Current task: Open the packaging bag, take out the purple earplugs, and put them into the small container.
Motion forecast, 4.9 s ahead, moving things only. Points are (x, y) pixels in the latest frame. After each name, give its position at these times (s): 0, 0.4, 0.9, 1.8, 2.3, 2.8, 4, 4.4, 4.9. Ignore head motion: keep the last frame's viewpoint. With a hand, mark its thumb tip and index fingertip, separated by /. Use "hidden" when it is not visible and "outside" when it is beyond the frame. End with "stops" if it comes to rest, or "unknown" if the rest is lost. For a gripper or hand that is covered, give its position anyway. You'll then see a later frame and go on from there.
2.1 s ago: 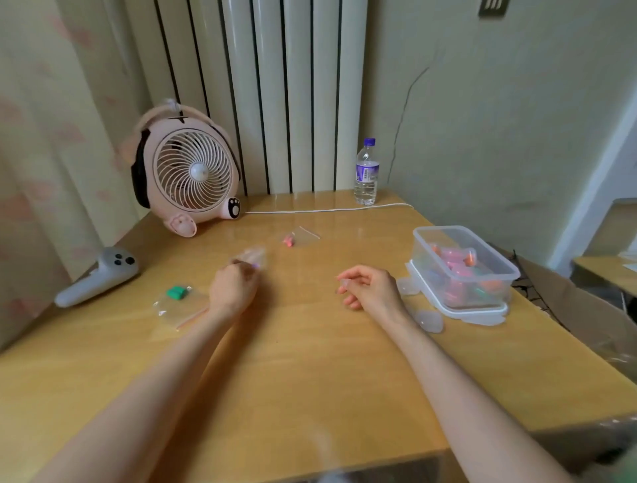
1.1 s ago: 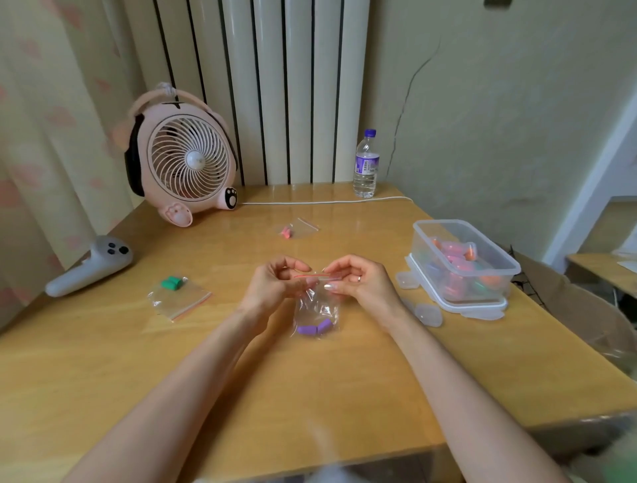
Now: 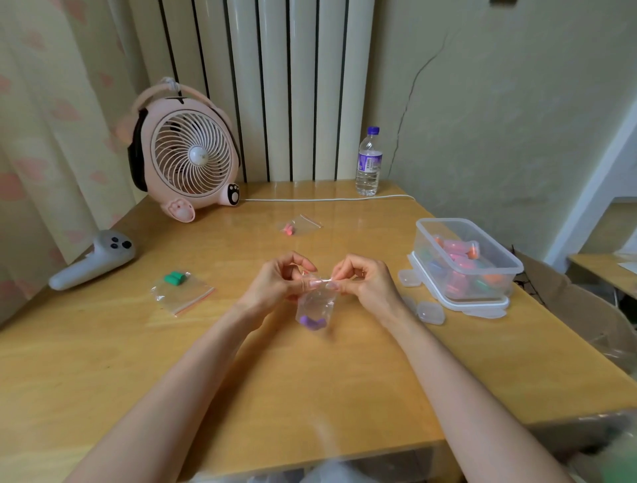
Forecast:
clear zip bag: (317, 303) (320, 303) (318, 309) (315, 283) (319, 277) (322, 281) (316, 267) (326, 258) (274, 243)
pair of purple earplugs: (313, 323) (321, 327) (320, 330) (335, 276) (331, 269) (319, 263) (311, 290) stops
left hand: (316, 285)/(314, 273) (318, 290)/(313, 281) (321, 286)/(315, 286) (294, 276)/(291, 289) (300, 277)/(296, 287) (313, 261)/(314, 253) (301, 256)/(301, 257) (308, 286)/(305, 283) (275, 263)/(261, 252)
right hand: (326, 290)/(341, 284) (334, 283)/(348, 277) (324, 281)/(334, 283) (358, 280)/(340, 265) (343, 264)/(342, 261) (339, 266)/(336, 252) (327, 279)/(335, 250) (332, 272)/(332, 271) (370, 278)/(370, 265)

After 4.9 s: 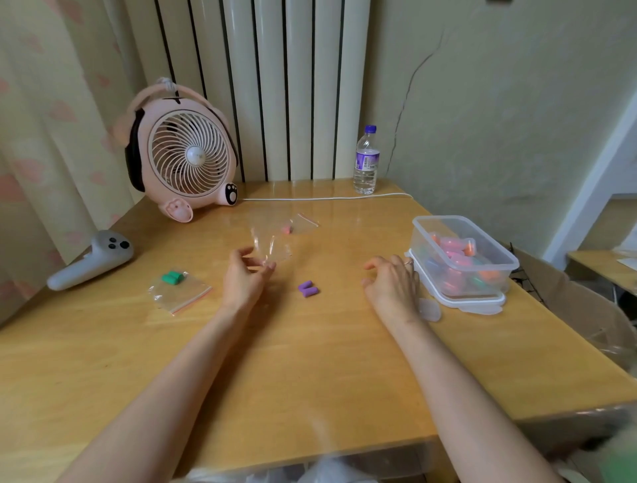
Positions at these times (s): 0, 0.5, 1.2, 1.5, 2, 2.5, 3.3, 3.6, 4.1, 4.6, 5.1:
clear zip bag: (271, 242) (261, 255) stops
pair of purple earplugs: (309, 289) (309, 289) (317, 294) (318, 297) (318, 297) (318, 297) (328, 287) (326, 286) (328, 277) (318, 285) (318, 287)
small clear plastic case: hidden hidden hidden hidden (332, 270) (310, 266) (291, 288) (292, 286) (306, 279) (310, 282) (316, 284)
left hand: (272, 261)/(258, 251) (278, 259)/(284, 255) (305, 300)/(316, 281) (289, 290)/(313, 276) (313, 278)/(314, 266) (313, 271)/(309, 249) (304, 300)/(293, 274) (307, 298)/(294, 277) (310, 293)/(298, 272) (316, 297)/(306, 273) (326, 299)/(321, 273)
right hand: (367, 276)/(367, 262) (382, 283)/(376, 268) (384, 281)/(373, 263) (386, 279)/(376, 263) (327, 284)/(327, 252) (314, 284)/(316, 245) (322, 295)/(321, 285) (318, 294)/(319, 286) (323, 285)/(324, 275) (316, 291)/(317, 275) (318, 280)/(324, 267)

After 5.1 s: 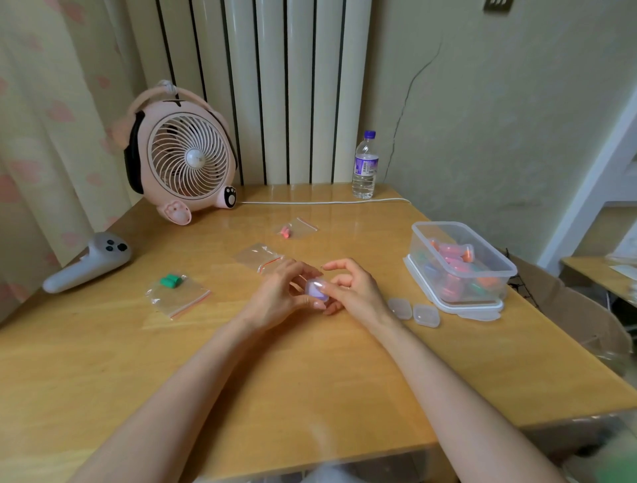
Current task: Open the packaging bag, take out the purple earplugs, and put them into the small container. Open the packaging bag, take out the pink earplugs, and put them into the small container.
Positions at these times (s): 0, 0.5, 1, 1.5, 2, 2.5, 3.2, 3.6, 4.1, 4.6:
clear zip bag: (259, 258) (265, 260) (351, 267) (507, 289) outside outside outside hidden hidden hidden
pair of purple earplugs: (317, 292) (330, 279) (452, 240) hidden hidden hidden hidden hidden hidden hidden
small clear plastic case: (317, 290) (331, 276) (451, 238) hidden hidden hidden hidden hidden hidden hidden
clear zip bag: (298, 228) (298, 228) (298, 228) (298, 228) (298, 228) (298, 228) (298, 228) (298, 228) (300, 228) (325, 237)
pair of pink earplugs: (286, 232) (286, 232) (286, 232) (286, 232) (286, 232) (286, 232) (286, 232) (286, 232) (297, 244) (310, 258)
left hand: (326, 304)/(320, 278) (279, 278)/(270, 260) (341, 260)/(341, 263) (482, 271)/(476, 269) outside outside (440, 296)/(441, 295) (306, 270)/(305, 264) (298, 244)/(299, 239) (319, 252)/(312, 242)
right hand: (318, 285)/(324, 272) (334, 274)/(334, 267) (451, 233)/(452, 226) (516, 285)/(514, 266) outside outside (488, 278)/(483, 276) (365, 271)/(360, 270) (342, 257)/(335, 256) (337, 250)/(350, 237)

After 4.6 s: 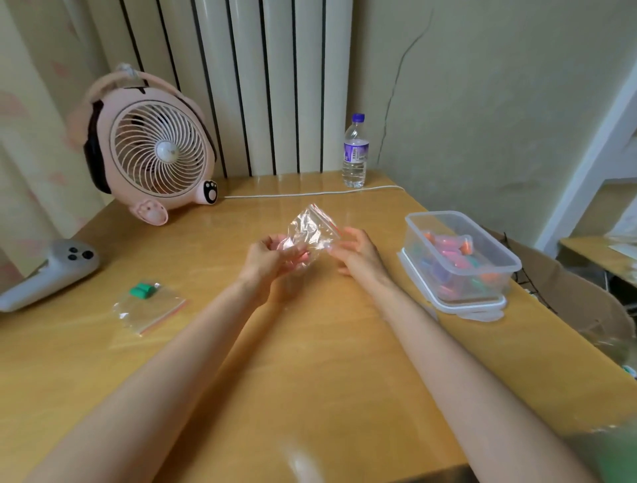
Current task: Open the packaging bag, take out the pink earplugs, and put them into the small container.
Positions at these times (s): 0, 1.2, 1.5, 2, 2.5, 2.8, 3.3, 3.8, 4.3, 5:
clear zip bag: (311, 234) (303, 302) (298, 303) (304, 309) (305, 309) (301, 311) (299, 305) (291, 280) (302, 271) (308, 276)
pair of pink earplugs: (297, 256) (312, 320) (305, 321) (307, 329) (308, 331) (305, 335) (302, 332) (311, 271) (318, 265) (285, 328)
left hand: (304, 252)/(296, 242) (309, 275)/(284, 276) (301, 282)/(293, 270) (313, 279)/(306, 272) (312, 277)/(301, 278) (303, 272)/(300, 277) (293, 265)/(287, 273) (269, 270)/(271, 282) (276, 270)/(272, 287) (310, 277)/(308, 269)
right hand: (324, 249)/(338, 233) (312, 280)/(317, 266) (309, 283)/(311, 272) (329, 285)/(339, 280) (326, 280)/(337, 275) (315, 278)/(322, 279) (321, 280)/(314, 265) (315, 295)/(312, 269) (325, 258)/(335, 259) (334, 249)/(338, 252)

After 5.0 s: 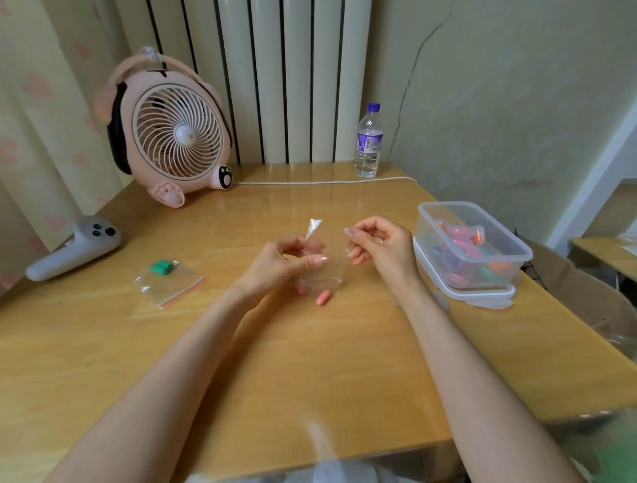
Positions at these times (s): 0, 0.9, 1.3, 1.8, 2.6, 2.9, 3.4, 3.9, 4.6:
clear zip bag: (322, 257) (282, 252) (266, 249) hidden hidden hidden hidden hidden hidden
pair of pink earplugs: (322, 297) (322, 297) (322, 297) (322, 297) (297, 294) (314, 271) (314, 261) (308, 260) (319, 258)
small clear plastic case: hidden (404, 296) (372, 276) (307, 249) (286, 244) (289, 249) (293, 263) (299, 263) (308, 241)
left hand: (324, 259)/(322, 252) (303, 249)/(308, 247) (308, 263)/(322, 257) (311, 255)/(305, 244) (300, 260)/(287, 237) (305, 264)/(289, 239) (306, 278)/(290, 257) (313, 279)/(295, 257) (316, 255)/(303, 237)
right hand: (348, 232)/(352, 235) (361, 274)/(363, 261) (358, 278)/(359, 265) (303, 258)/(310, 237) (294, 301)/(291, 296) (309, 273)/(310, 270) (311, 262)/(313, 260) (308, 262)/(309, 260) (323, 260)/(325, 257)

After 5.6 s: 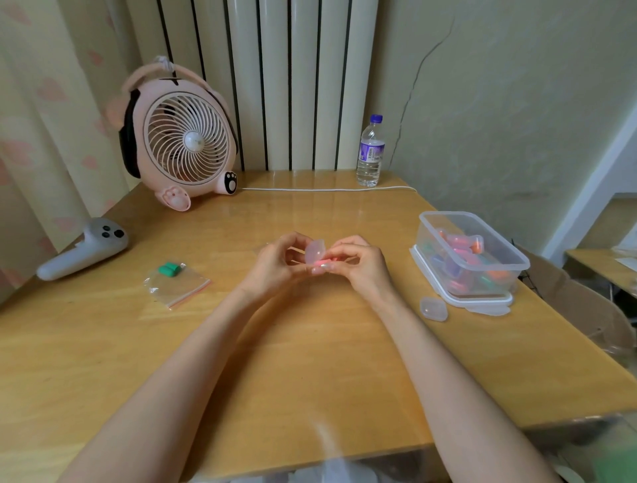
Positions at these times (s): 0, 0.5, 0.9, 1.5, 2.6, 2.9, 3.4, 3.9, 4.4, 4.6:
clear zip bag: hidden hidden hidden hidden (336, 255) (409, 249) outside outside outside outside
pair of pink earplugs: (320, 264) (319, 262) (317, 266) (321, 262) (452, 222) hidden hidden hidden hidden hidden
small clear plastic case: (316, 255) (311, 256) (315, 260) (321, 257) (451, 221) hidden hidden hidden hidden hidden
left hand: (322, 270)/(316, 249) (318, 274)/(313, 255) (318, 274)/(314, 256) (322, 277)/(318, 251) (323, 247)/(329, 253) (383, 246)/(387, 252) (556, 299)/(562, 302) outside (621, 357)/(628, 365) (589, 337)/(593, 338)
right hand: (315, 270)/(318, 257) (321, 260)/(317, 253) (334, 261)/(321, 250) (325, 242)/(330, 244) (453, 218)/(450, 212) (462, 244)/(461, 224) outside outside outside outside

